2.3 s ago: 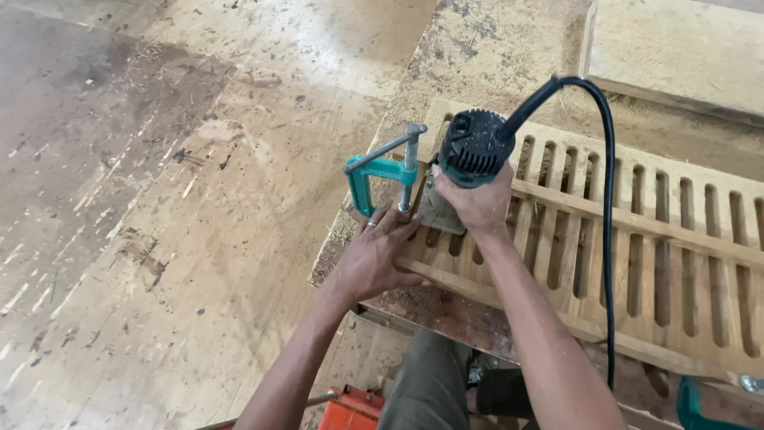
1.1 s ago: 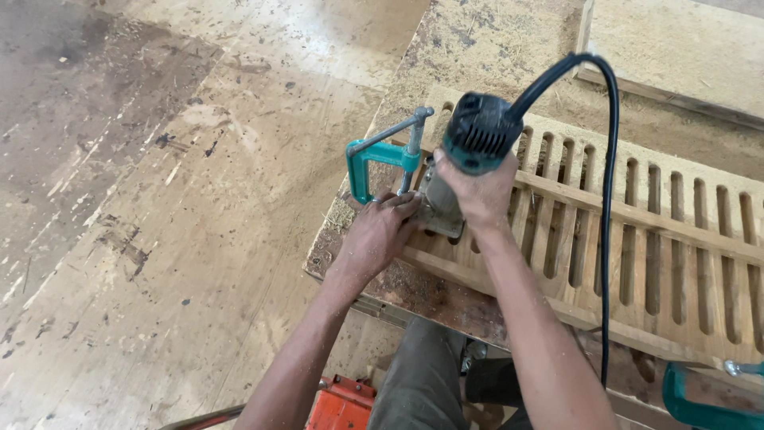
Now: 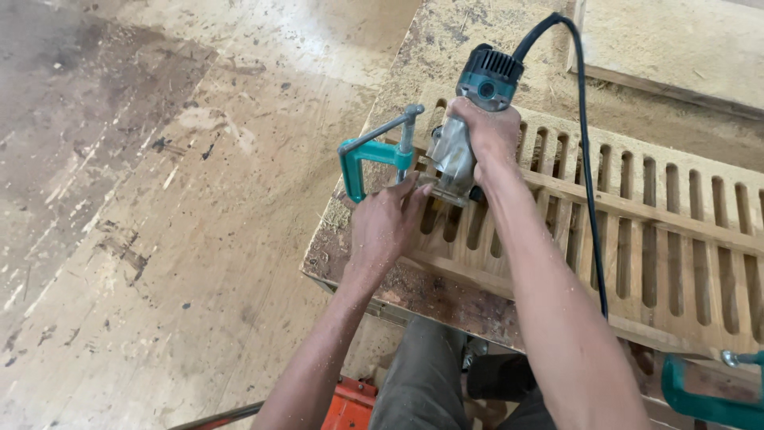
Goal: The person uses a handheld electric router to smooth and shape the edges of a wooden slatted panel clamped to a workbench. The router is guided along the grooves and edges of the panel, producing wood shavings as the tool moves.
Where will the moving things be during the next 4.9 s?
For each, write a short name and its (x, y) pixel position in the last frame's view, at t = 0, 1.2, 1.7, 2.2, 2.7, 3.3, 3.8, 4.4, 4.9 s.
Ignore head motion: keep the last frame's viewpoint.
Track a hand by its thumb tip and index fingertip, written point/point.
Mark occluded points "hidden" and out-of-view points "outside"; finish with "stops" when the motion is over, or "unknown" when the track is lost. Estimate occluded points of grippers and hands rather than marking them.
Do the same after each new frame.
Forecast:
teal and black corded trim router: (474, 119) (492, 132) (486, 157) (484, 167) (488, 158) (489, 146) (491, 141) stops
left hand: (428, 189)/(423, 175) (452, 210)/(454, 190) (437, 232)/(438, 195) (439, 233)/(439, 196) (437, 225)/(438, 190) (427, 215)/(438, 175) (422, 209)/(439, 167) (431, 208)/(441, 169) (446, 210)/(456, 171)
right hand: (442, 103)/(461, 107) (453, 113)/(478, 112) (444, 159)/(464, 144) (440, 174)/(455, 161) (440, 163)/(457, 150) (444, 157)/(473, 134) (447, 150)/(467, 139) (445, 148)/(468, 134) (448, 145)/(478, 134)

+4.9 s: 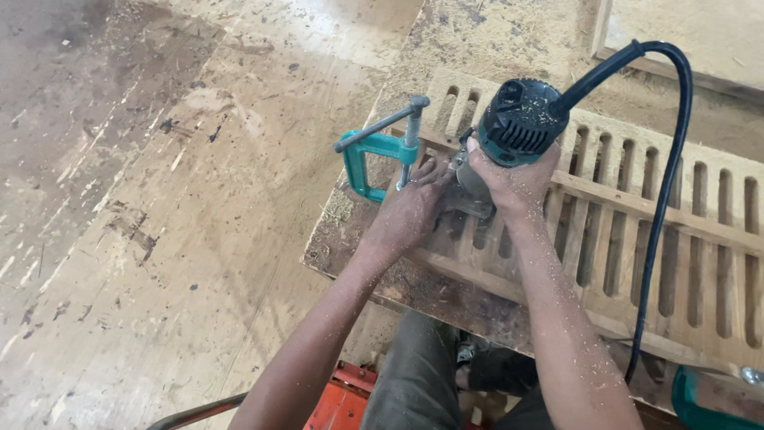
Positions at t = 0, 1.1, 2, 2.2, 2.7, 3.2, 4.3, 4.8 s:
teal and black corded trim router: (507, 139) (504, 151) (503, 158) (505, 155) (502, 169) (500, 179) (500, 185) (499, 196)
left hand: (451, 209)/(464, 167) (443, 202)/(460, 174) (432, 200)/(460, 166) (431, 200)/(459, 165) (431, 195)/(460, 172) (429, 197)/(455, 180) (436, 203)/(457, 185) (434, 200)/(450, 196)
right hand: (456, 140)/(489, 129) (454, 176)/(476, 153) (454, 184)/(481, 148) (456, 187)/(487, 149) (452, 200)/(479, 162) (443, 206)/(473, 172) (440, 199)/(465, 177) (434, 211)/(465, 189)

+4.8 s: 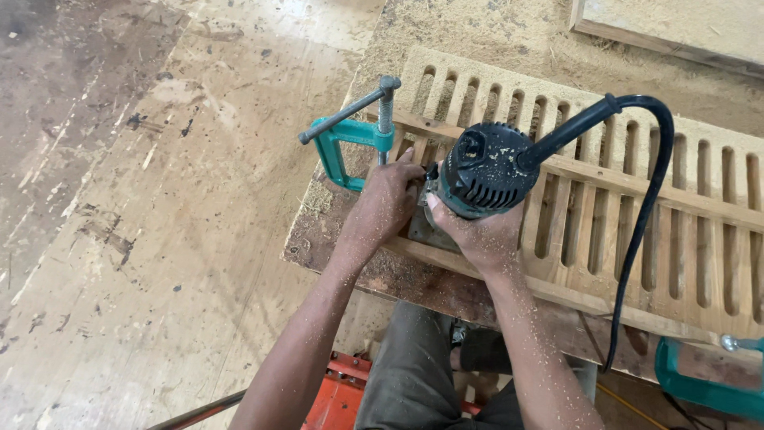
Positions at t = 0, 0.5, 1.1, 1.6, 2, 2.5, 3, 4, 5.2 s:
teal and black corded trim router: (480, 179) (484, 152) (482, 151) (480, 168) (477, 182) (479, 187) (478, 186) (472, 184) (475, 163)
left hand: (414, 186)/(430, 181) (458, 271)/(458, 253) (419, 279)/(418, 181) (424, 275)/(423, 155) (425, 275)/(429, 157) (423, 273)/(430, 164) (425, 271)/(429, 169) (419, 270)/(425, 171) (426, 275)/(413, 159)
right hand: (413, 198)/(445, 174) (427, 172)/(453, 155) (422, 173)/(446, 152) (423, 194)/(448, 166) (424, 204)/(440, 178) (425, 206)/(441, 179) (424, 203)/(441, 181) (422, 207)/(448, 181) (411, 221)/(448, 166)

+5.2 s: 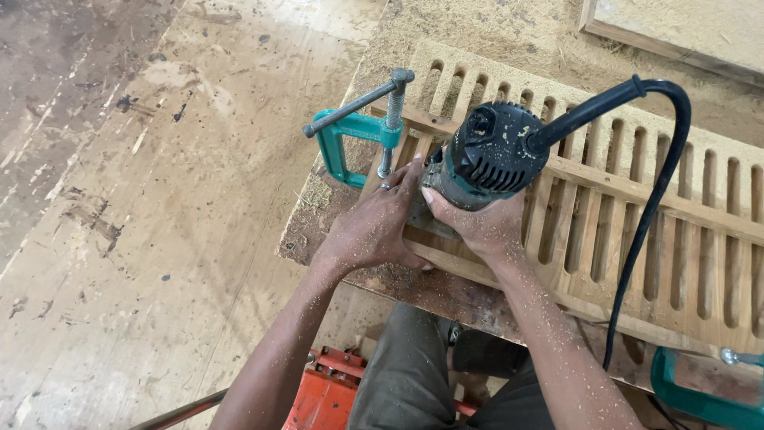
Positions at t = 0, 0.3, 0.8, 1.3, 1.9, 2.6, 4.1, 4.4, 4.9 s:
teal and black corded trim router: (483, 164) (487, 157) (490, 140) (494, 129) (495, 123) (500, 119) (504, 119) (506, 119) (501, 129)
left hand: (428, 278)/(419, 157) (426, 274)/(419, 158) (426, 266)/(420, 158) (414, 262)/(422, 159) (441, 265)/(421, 151) (424, 198)/(433, 176) (436, 190)/(437, 167) (446, 197)/(440, 164) (440, 206)/(434, 170)
right hand: (414, 221)/(454, 166) (409, 196)/(461, 148) (419, 194)/(449, 146) (422, 171)/(454, 128) (426, 157)/(451, 118) (433, 148)/(462, 113) (442, 155)/(471, 120) (445, 157)/(471, 118) (433, 166)/(471, 129)

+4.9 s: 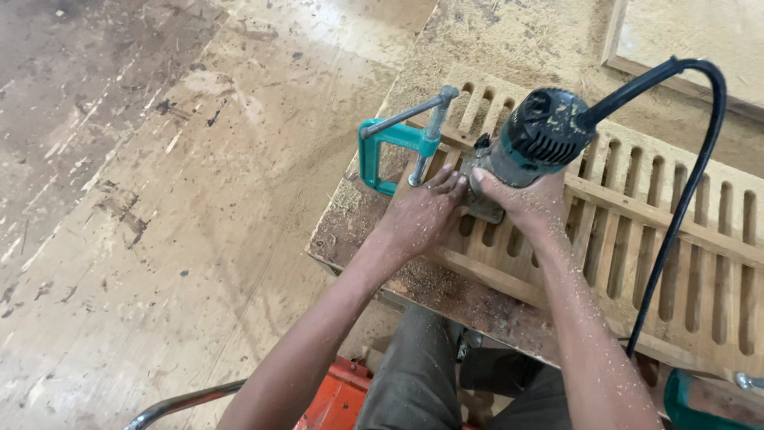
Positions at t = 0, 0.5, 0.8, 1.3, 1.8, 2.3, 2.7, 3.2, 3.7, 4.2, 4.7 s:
teal and black corded trim router: (529, 146) (520, 167) (518, 178) (498, 186) (488, 190) (500, 190) (512, 185) (507, 171) (515, 176) (512, 193) (515, 200)
left hand: (468, 212)/(464, 179) (516, 233)/(504, 140) (549, 225)/(523, 139) (519, 229)/(484, 164) (526, 231)/(496, 172) (527, 229)/(500, 171) (532, 226)/(503, 143) (529, 292)/(516, 275) (465, 263)/(440, 210) (451, 275)/(443, 225) (453, 273)/(438, 232)
right hand: (463, 176)/(500, 145) (455, 199)/(489, 161) (459, 205)/(492, 158) (472, 237)/(489, 170) (524, 201)/(493, 166) (531, 199)/(515, 181) (488, 230)/(490, 182) (461, 203)/(483, 174) (453, 214)/(480, 174) (453, 237)/(476, 206) (455, 238)/(471, 214)

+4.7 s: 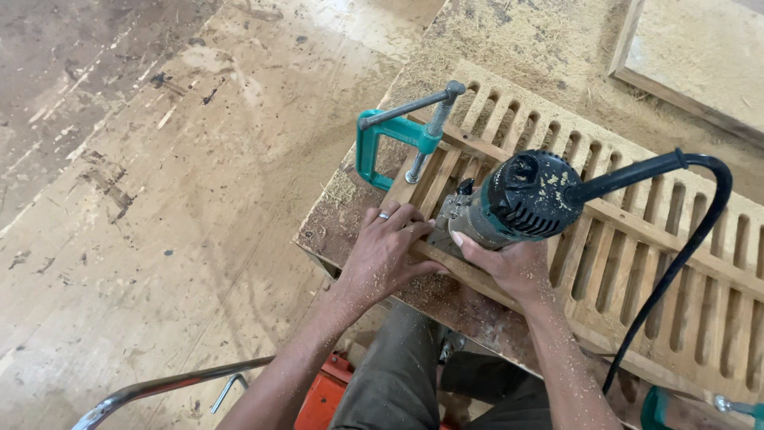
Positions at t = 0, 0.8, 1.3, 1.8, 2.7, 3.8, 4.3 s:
teal and black corded trim router: (513, 205) (510, 191) (519, 152) (515, 134) (526, 144) (525, 169) (526, 138)
left hand: (444, 275)/(432, 232) (448, 255)/(436, 215) (447, 210)/(453, 183) (452, 201)/(460, 169) (468, 194)/(478, 185) (462, 232)/(471, 204) (467, 211)/(469, 181)
right hand: (449, 239)/(468, 216) (448, 234)/(472, 197) (459, 186)/(479, 153) (464, 174)/(497, 125) (479, 154)/(554, 104) (477, 162)/(502, 167) (476, 123)/(507, 123)

